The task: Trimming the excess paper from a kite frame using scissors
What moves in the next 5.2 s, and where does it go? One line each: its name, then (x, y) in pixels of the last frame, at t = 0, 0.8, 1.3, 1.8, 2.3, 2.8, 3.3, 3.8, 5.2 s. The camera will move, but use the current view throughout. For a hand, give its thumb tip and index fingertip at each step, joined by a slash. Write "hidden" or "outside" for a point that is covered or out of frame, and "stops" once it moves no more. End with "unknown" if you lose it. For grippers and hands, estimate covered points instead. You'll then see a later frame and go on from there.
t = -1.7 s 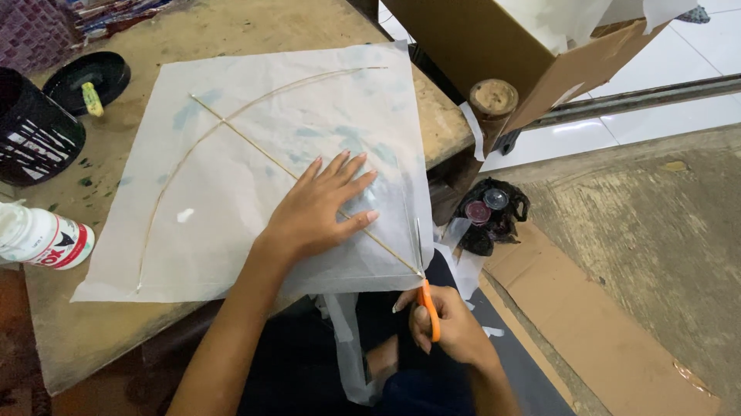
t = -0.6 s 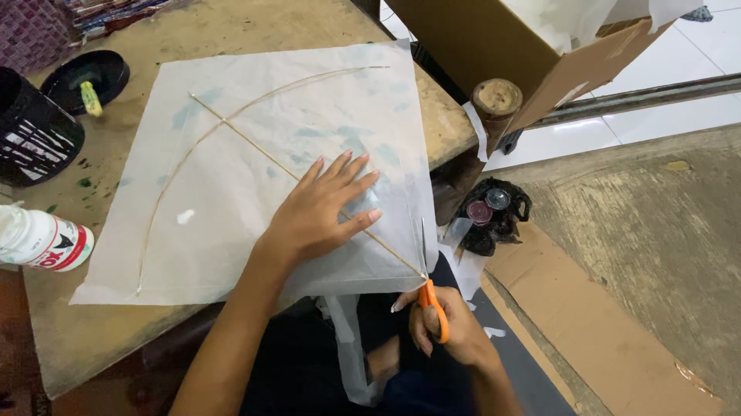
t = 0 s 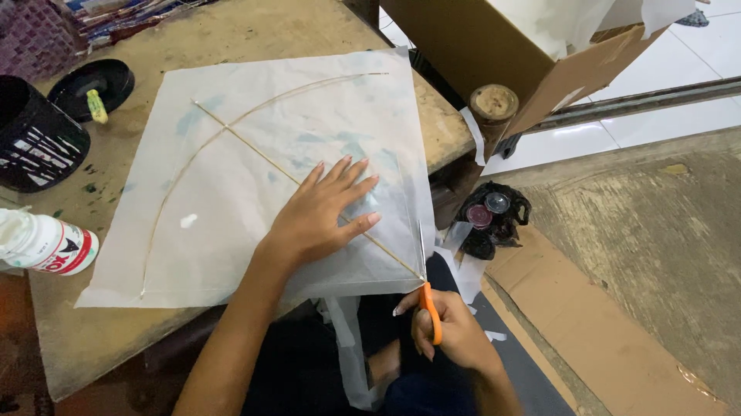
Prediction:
white paper kite with bamboo frame: (278, 179) (274, 186) (273, 188) (275, 189) (276, 190) (277, 191) (278, 193) (276, 193) (275, 198)
left hand: (377, 218)/(375, 180) (374, 232)/(373, 188) (370, 235)/(373, 191) (374, 237)/(374, 194) (366, 225)/(372, 188) (365, 223)/(368, 187) (366, 230)/(370, 191) (366, 232)/(369, 193) (368, 243)/(370, 200)
right hand: (416, 311)/(400, 315) (424, 319)/(399, 322) (423, 323)/(398, 325) (425, 324)/(398, 326) (419, 326)/(421, 339) (415, 329)/(412, 336) (414, 310)/(411, 330) (419, 328)/(417, 336) (417, 312)/(406, 332)

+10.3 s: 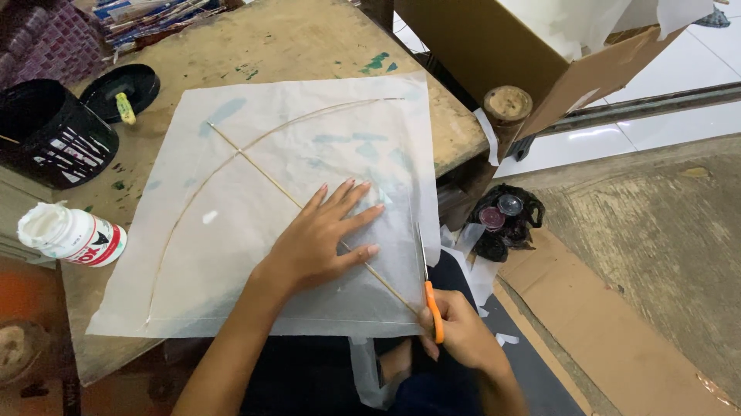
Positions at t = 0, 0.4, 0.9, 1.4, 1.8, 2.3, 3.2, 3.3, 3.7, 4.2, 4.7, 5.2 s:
white paper kite with bamboo frame: (287, 206) (286, 204) (286, 205) (285, 206) (286, 211) (287, 215) (285, 226) stops
left hand: (376, 250)/(382, 206) (376, 249)/(381, 206) (375, 254)/(381, 208) (374, 251)/(382, 207) (375, 254)/(381, 210) (377, 262)/(382, 218) (374, 272)/(384, 216) (371, 266)/(381, 218) (376, 264)/(381, 211) (383, 220)/(379, 180) stops
right hand: (418, 309)/(419, 331) (422, 310)/(424, 328) (418, 299)/(411, 318) (417, 306)/(415, 324) (422, 302)/(412, 321) (422, 303)/(411, 318) (419, 307)/(417, 324) (422, 307)/(413, 321) (421, 309)/(414, 321) (422, 318)/(417, 326) (420, 310)/(427, 325) (420, 308)/(428, 326)

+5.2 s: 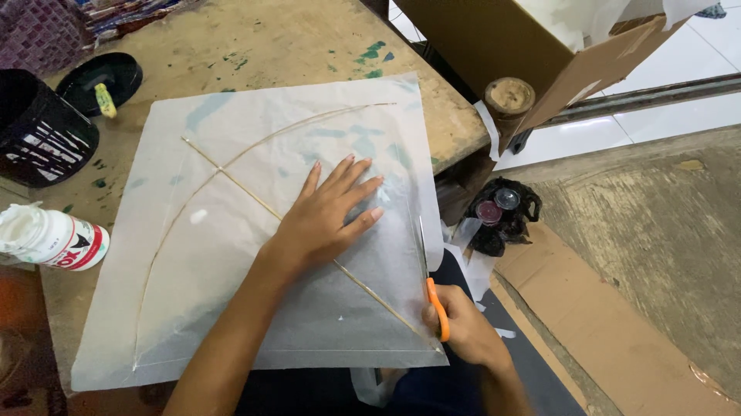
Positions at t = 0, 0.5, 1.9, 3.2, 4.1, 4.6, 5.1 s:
white paper kite with bamboo frame: (274, 226) (275, 227) (275, 227) (276, 229) (277, 234) (275, 244) (275, 246)
left hand: (377, 214)/(380, 179) (377, 214)/(380, 179) (379, 220)/(379, 179) (380, 220)/(380, 179) (382, 228)/(380, 186) (379, 239)/(381, 194) (380, 241)/(383, 195)

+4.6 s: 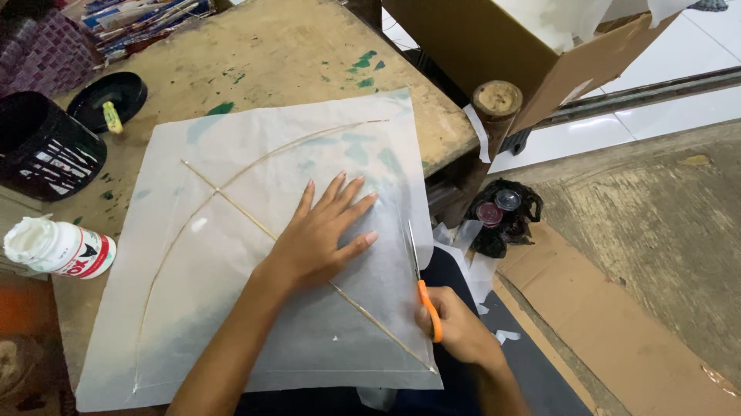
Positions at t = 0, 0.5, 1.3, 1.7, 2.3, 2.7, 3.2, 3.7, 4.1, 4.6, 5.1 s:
white paper kite with bamboo frame: (272, 246) (273, 248) (270, 259) (271, 263) (272, 267) (271, 269) (270, 270) (271, 276) (271, 276) (272, 283) (272, 285)
left hand: (372, 239)/(374, 196) (372, 240)/(375, 197) (371, 249)/(373, 205) (365, 252)/(371, 200) (377, 217)/(374, 181) (380, 228)/(380, 184) (366, 218)/(364, 178) (370, 228)/(368, 186) (370, 228)/(369, 186) (372, 235)/(370, 191) (371, 238)/(370, 194)

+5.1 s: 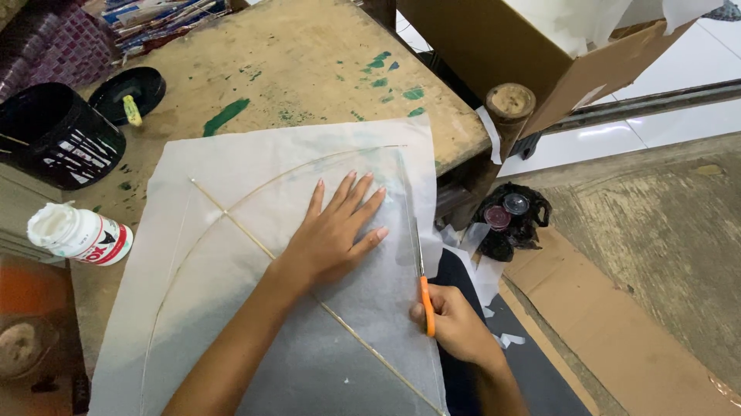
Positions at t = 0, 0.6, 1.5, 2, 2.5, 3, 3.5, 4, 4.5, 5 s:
white paper kite with bamboo frame: (282, 276) (281, 281) (282, 285) (282, 288) (281, 291) (279, 293) (279, 295) (279, 300) stops
left hand: (381, 233)/(381, 190) (380, 239)/(381, 196) (378, 238)/(378, 194) (375, 240)/(375, 197) (380, 238)/(376, 193) (379, 241)/(378, 196) (378, 242)/(378, 197) (381, 250)/(382, 204) (375, 245)/(371, 200) (375, 246)/(372, 202)
right hand: (409, 310)/(417, 322) (415, 300)/(428, 321) (415, 301)/(425, 321) (413, 305)/(423, 320) (410, 304)/(423, 319) (415, 297)/(428, 319) (411, 303)/(426, 319) (410, 300)/(420, 316) (415, 296)/(426, 317) (408, 301)/(420, 318)

